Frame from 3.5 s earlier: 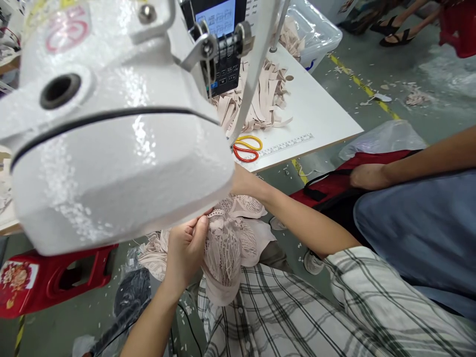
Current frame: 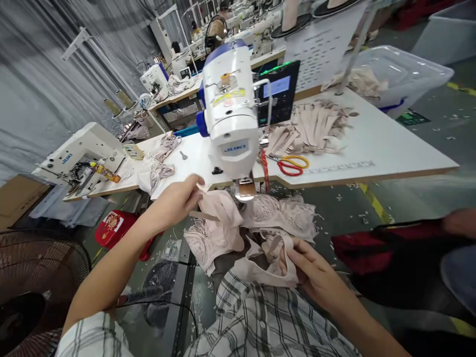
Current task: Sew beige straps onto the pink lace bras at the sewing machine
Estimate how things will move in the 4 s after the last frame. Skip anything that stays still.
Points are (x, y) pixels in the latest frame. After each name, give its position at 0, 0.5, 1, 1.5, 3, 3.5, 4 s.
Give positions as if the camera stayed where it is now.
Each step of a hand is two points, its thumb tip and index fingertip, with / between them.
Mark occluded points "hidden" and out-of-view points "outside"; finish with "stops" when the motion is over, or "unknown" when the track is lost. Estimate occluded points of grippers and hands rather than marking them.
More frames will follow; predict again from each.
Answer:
pink lace bra with beige strap: (268, 260) (348, 273) (387, 288) (378, 271) (381, 262) (366, 241) (360, 259)
pink lace bra: (222, 216) (372, 272) (412, 305) (384, 276) hidden hidden hidden
left hand: (202, 196)/(205, 193) (335, 226)/(300, 230) (368, 227)/(322, 222) (362, 206)/(327, 212) unknown
right hand: (286, 247)/(282, 252) (356, 229)/(339, 223) (359, 215)/(348, 213) (350, 199)/(349, 206) (350, 192)/(346, 193) (334, 191)/(332, 186) (328, 189)/(339, 192)

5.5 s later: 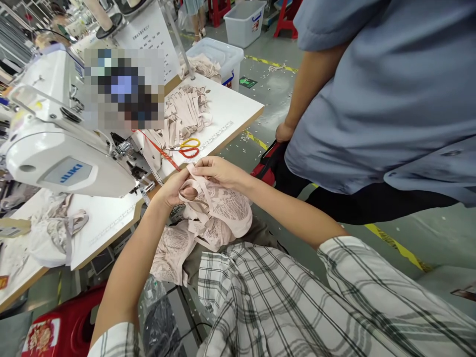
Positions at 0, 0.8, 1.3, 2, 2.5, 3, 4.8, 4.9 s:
pink lace bra with beige strap: (229, 206) (237, 227) (209, 233) (197, 207) (175, 217) (170, 205) (174, 197) (174, 197)
pink lace bra: (207, 226) (184, 250) outside outside (20, 206) stops
left hand: (195, 162)/(194, 184) (189, 263)/(179, 259) outside (196, 212)/(197, 205) (166, 209)/(168, 211) (153, 208)/(153, 199) (170, 204)/(160, 191) (171, 205)/(159, 192)
right hand: (190, 172)/(199, 173) (210, 178)/(213, 177) (207, 207)/(208, 200) (185, 187)/(189, 188) (156, 188)/(165, 193) unknown

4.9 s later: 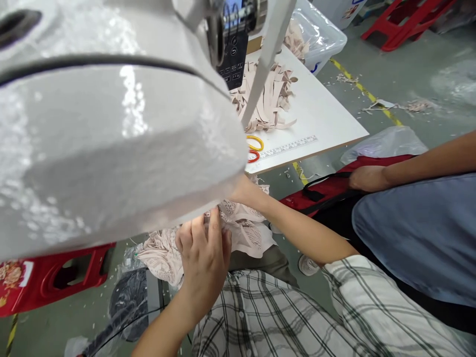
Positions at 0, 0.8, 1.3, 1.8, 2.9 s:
pink lace bra with beige strap: (239, 228) (231, 230) (225, 231) (221, 243) (333, 305)
left hand: (225, 231)/(216, 208) (205, 239)/(199, 221) (183, 224)/(184, 214) (198, 218)/(190, 223) (292, 289)/(278, 299)
right hand: (206, 180)/(206, 181) (202, 181)/(202, 181) (200, 184)/(201, 184) (204, 188)/(205, 189) (312, 223)/(296, 218)

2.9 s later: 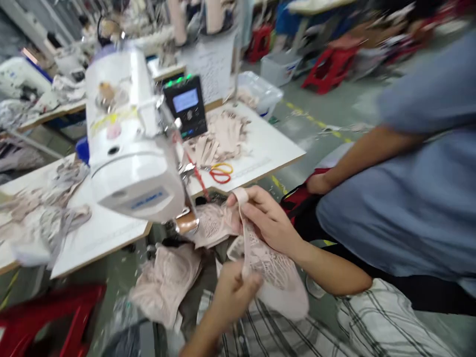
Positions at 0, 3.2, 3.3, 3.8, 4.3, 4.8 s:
pink lace bra with beige strap: (271, 266) (225, 277) (216, 272) (218, 282) (216, 272) (218, 259)
right hand: (242, 208)/(234, 208) (219, 281)/(224, 280) (215, 277)/(221, 279) (213, 274)/(214, 278) (213, 266)/(211, 271) (211, 237)/(212, 241)

